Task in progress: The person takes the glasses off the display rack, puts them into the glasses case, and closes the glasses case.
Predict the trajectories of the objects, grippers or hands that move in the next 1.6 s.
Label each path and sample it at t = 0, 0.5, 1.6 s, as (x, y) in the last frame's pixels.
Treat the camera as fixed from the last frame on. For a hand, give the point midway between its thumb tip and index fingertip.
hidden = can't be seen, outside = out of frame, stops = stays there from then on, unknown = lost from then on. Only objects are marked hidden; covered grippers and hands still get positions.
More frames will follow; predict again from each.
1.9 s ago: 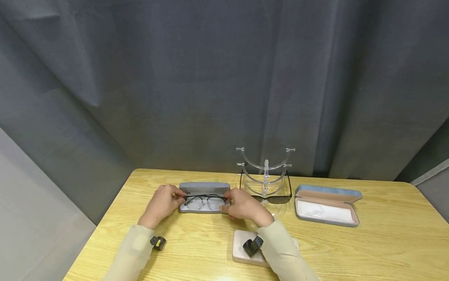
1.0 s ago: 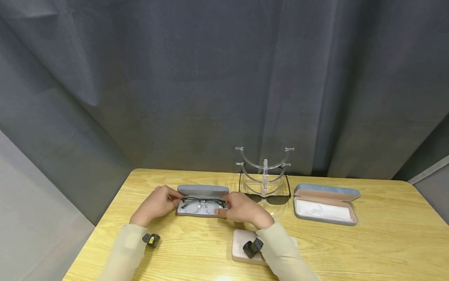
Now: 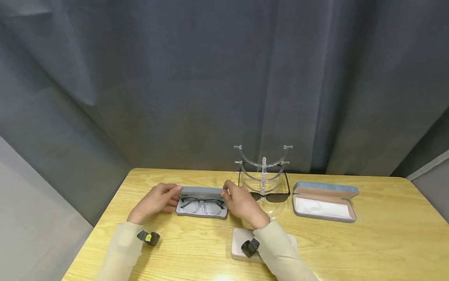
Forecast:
left hand: (191, 187) (190, 195) (212, 188)
right hand: (228, 191) (229, 202) (249, 211)

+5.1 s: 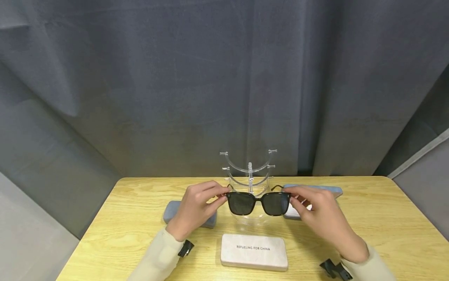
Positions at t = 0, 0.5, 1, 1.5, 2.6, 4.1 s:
black sunglasses: (258, 202) (261, 204) (261, 208) (260, 210) (263, 214) (264, 217)
left hand: (236, 193) (235, 194) (234, 197) (233, 197) (236, 200) (238, 204)
right hand: (292, 193) (296, 195) (294, 196) (296, 204) (301, 210) (297, 212)

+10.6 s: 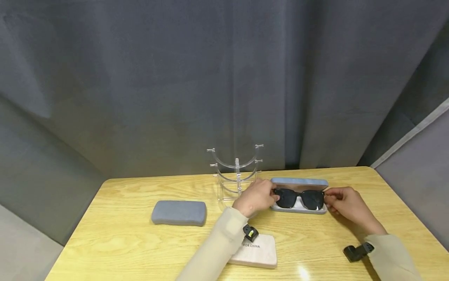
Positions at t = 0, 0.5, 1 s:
left hand: (281, 196) (273, 191) (280, 182)
right hand: (327, 196) (333, 184) (326, 184)

